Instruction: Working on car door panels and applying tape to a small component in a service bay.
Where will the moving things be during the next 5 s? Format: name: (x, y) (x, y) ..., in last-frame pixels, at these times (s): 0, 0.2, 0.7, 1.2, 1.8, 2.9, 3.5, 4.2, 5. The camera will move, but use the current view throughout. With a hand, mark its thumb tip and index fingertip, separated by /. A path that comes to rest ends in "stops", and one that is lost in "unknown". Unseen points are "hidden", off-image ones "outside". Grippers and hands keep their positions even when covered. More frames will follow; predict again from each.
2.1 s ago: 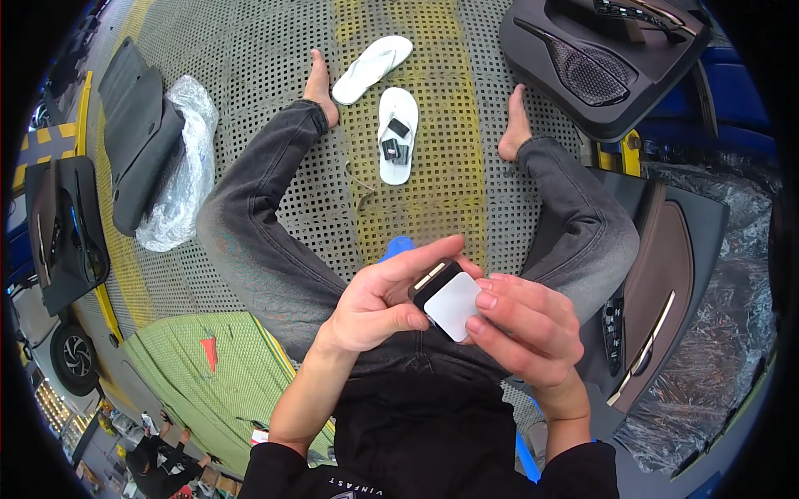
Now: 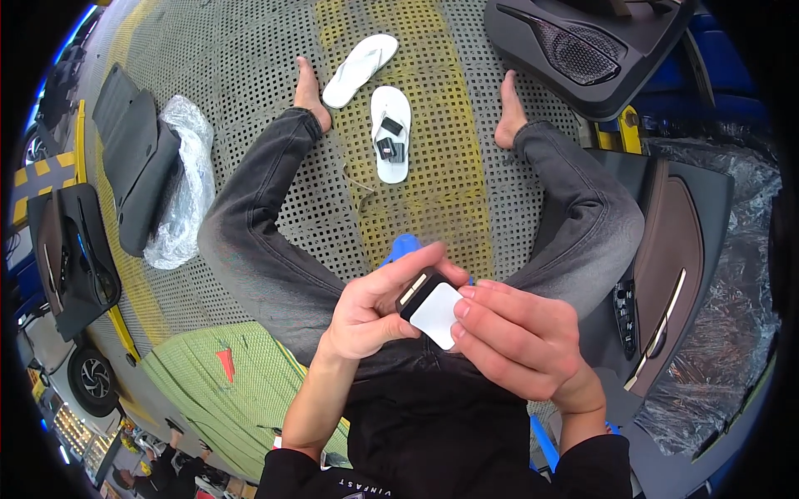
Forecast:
small black electronic module: (422, 294) (423, 294) (425, 294) (428, 279) (391, 237) (428, 173) stops
small black electronic module: (391, 126) (391, 126) (391, 126) (391, 126) (391, 126) (374, 139) hidden hidden (317, 279)
white square adhesive pad: (439, 316) (441, 314) (441, 311) (433, 287) (390, 237) (429, 174) stops
white backing paper strip: (363, 193) (363, 193) (363, 193) (363, 193) (363, 193) (363, 193) (352, 182) (429, 244) (365, 233)
left hand: (416, 340)/(433, 244) (422, 338)/(435, 245) (425, 333)/(435, 247) (422, 305)/(434, 234) (386, 237)/(381, 215) (374, 143)/(370, 151) (319, 184)/(319, 184) (392, 228)/(390, 213) (306, 236)/(317, 236)
right hand: (471, 334)/(470, 328) (470, 335)/(468, 329) (474, 339)/(471, 329) (459, 326)/(456, 305) (423, 282)/(398, 254) (438, 174)/(444, 171) (354, 174)/(353, 171) (411, 218)/(413, 203) (372, 221)/(364, 211)

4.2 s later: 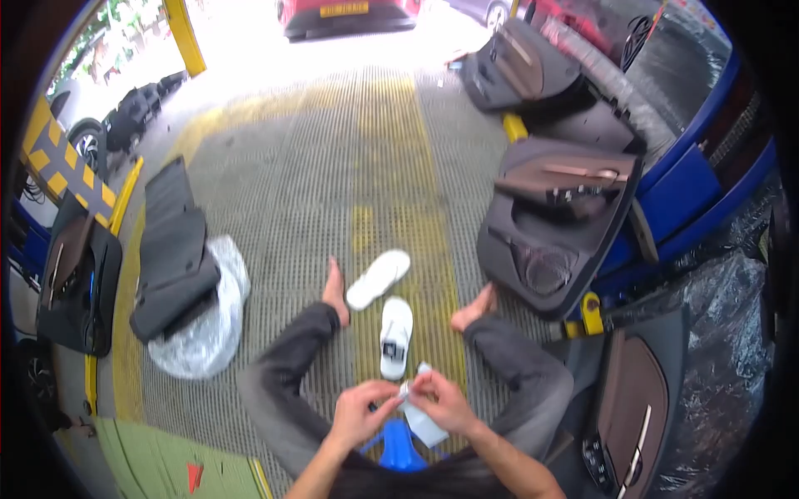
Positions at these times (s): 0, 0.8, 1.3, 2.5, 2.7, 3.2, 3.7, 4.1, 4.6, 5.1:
small black electronic module: hidden (328, 420) (362, 427) (409, 424) (400, 421) (395, 429) stops
white square adhesive pad: hidden (320, 386) (351, 397) (413, 404) (416, 425) (413, 448) (415, 450) (414, 449) (414, 446) (413, 442)
white backing paper strip: (421, 415) (389, 408) hidden (402, 405) stops
left hand: (396, 402)/(396, 392) (334, 397)/(342, 399) (375, 400)/(379, 407) (390, 431)/(409, 412) (419, 461)/(410, 409) (418, 477)/(427, 430) stops
right hand: (410, 397)/(412, 388) (382, 396)/(377, 389) (404, 402)/(400, 398) (425, 423)/(436, 417) (432, 445)/(438, 440) (438, 467)/(433, 467) stops

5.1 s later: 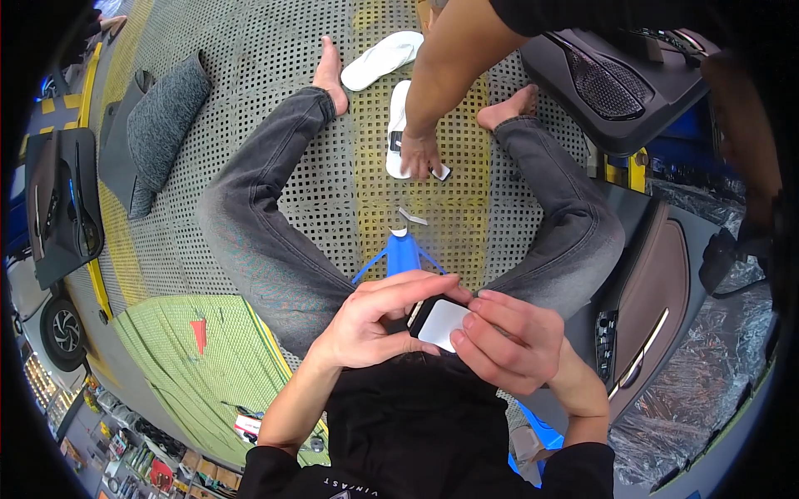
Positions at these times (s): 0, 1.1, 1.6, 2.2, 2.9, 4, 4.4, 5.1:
small black electronic module: (426, 316) (411, 246) (400, 217) (429, 107) (417, 97) stops
small black electronic module: (410, 149) (410, 149) (410, 149) (411, 152) (337, 179) (381, 219) (377, 256) (402, 282)
white square adhesive pad: (444, 326) (414, 246) (400, 218) (429, 107) (417, 97) stops
white backing paper strip: (409, 220) (409, 220) (409, 220) (409, 220) (405, 226) (445, 226) (454, 230) (435, 265)
left hand: (436, 353)/(458, 279) (423, 251)/(424, 236) (421, 231)/(416, 215) (413, 167)/(397, 148) (333, 171)/(342, 163) (412, 233)/(410, 204) (423, 254)/(410, 246) (434, 283)/(437, 266)
right hand: (473, 342)/(465, 335) (429, 264)/(435, 228) (433, 223)/(428, 215) (440, 117)/(440, 118) (418, 224)/(413, 209) (473, 239)/(456, 225) (493, 255)/(504, 238) (455, 275)/(446, 253)

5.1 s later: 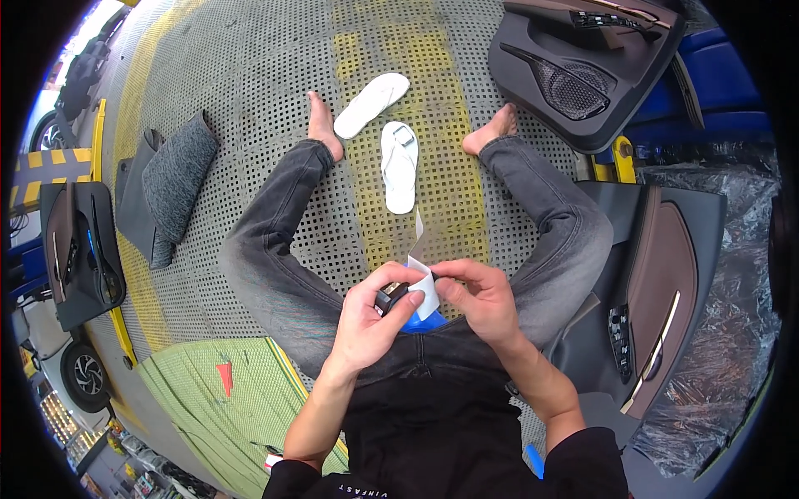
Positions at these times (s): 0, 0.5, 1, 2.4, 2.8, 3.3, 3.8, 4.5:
small black electronic module: (392, 297) (350, 280) (375, 291) (381, 301) (385, 302) (383, 301) (395, 299) (366, 280)
white square adhesive pad: hidden (481, 253) (455, 296) (402, 323) (406, 325) (405, 324) (411, 331) (370, 281)
white backing paper strip: (422, 281) (392, 241) (426, 232) stops
left hand: (421, 296)/(422, 280) (343, 260)/(352, 248) (377, 277)/(371, 255) (348, 295)/(398, 267) (355, 296)/(402, 270) (353, 301)/(402, 270) (415, 303)/(416, 274) (340, 276)/(358, 262)
right hand: (440, 287)/(431, 270) (496, 251)/(488, 244) (468, 296)/(470, 283) (426, 343)/(411, 335) (429, 344)/(414, 337) (430, 344)/(416, 334) (437, 340)/(422, 324) (389, 331)/(379, 295)

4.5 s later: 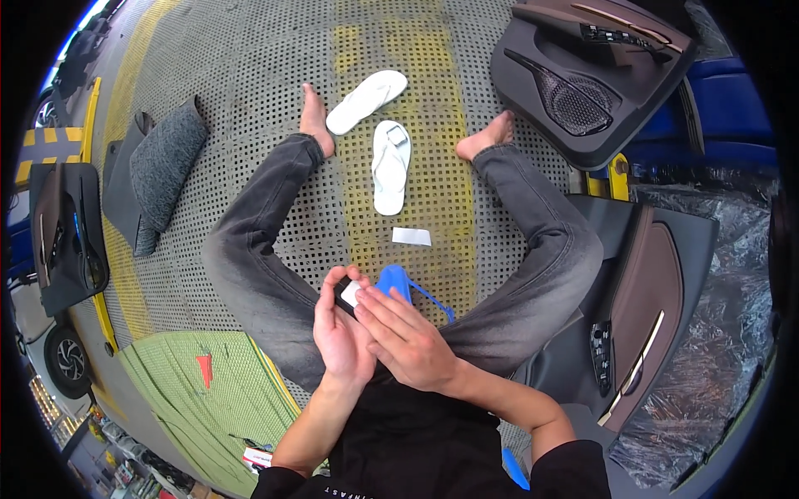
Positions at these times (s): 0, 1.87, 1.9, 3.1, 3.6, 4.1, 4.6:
small black electronic module: (350, 296) (439, 186) (444, 184) (431, 170) stops
white backing paper strip: (411, 236) (411, 236) (411, 236) (356, 232) (385, 230) (379, 262) (383, 292)
left hand: (322, 288)/(341, 274) (238, 269)/(205, 260) (238, 270)/(205, 262) (359, 243)/(364, 232) (372, 262)/(378, 262) (381, 266)/(380, 269) (398, 272)/(399, 282)
right hand: (370, 346)/(362, 309) (440, 191)/(448, 188) (442, 188)/(450, 185) (385, 276)/(388, 271) (404, 248)/(406, 228) (394, 260)/(392, 243) (399, 266)/(389, 253)

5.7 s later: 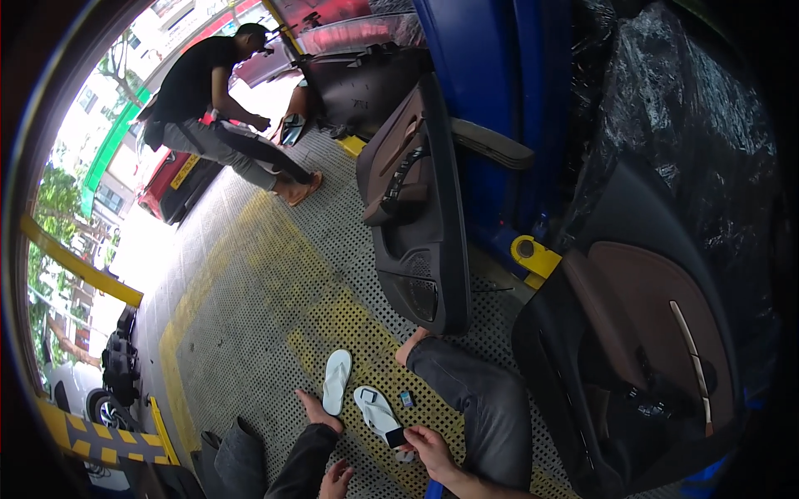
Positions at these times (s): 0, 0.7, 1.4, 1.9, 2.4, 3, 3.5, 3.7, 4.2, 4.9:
small black module with label: hidden hidden hidden hidden hidden (235, 193) (296, 427) (308, 485) outside outside
white square adhesive pad: (396, 438) (394, 441) (395, 437) (395, 439) (413, 435) (426, 428) (407, 428) (379, 458) outside outside
left hand: (351, 470)/(345, 459) (355, 468)/(351, 460) (360, 463)/(356, 452) (363, 468)/(358, 457) (246, 235)/(249, 238) (236, 193)/(245, 193) (286, 434)/(293, 422) (305, 485)/(305, 478) outside/(319, 486) outside
right hand: (409, 432)/(403, 435) (406, 435)/(402, 439) (406, 432)/(401, 435) (406, 434)/(401, 437) (426, 428)/(421, 429) (439, 421)/(437, 419) (416, 428)/(414, 431) (383, 458)/(382, 456) outside outside

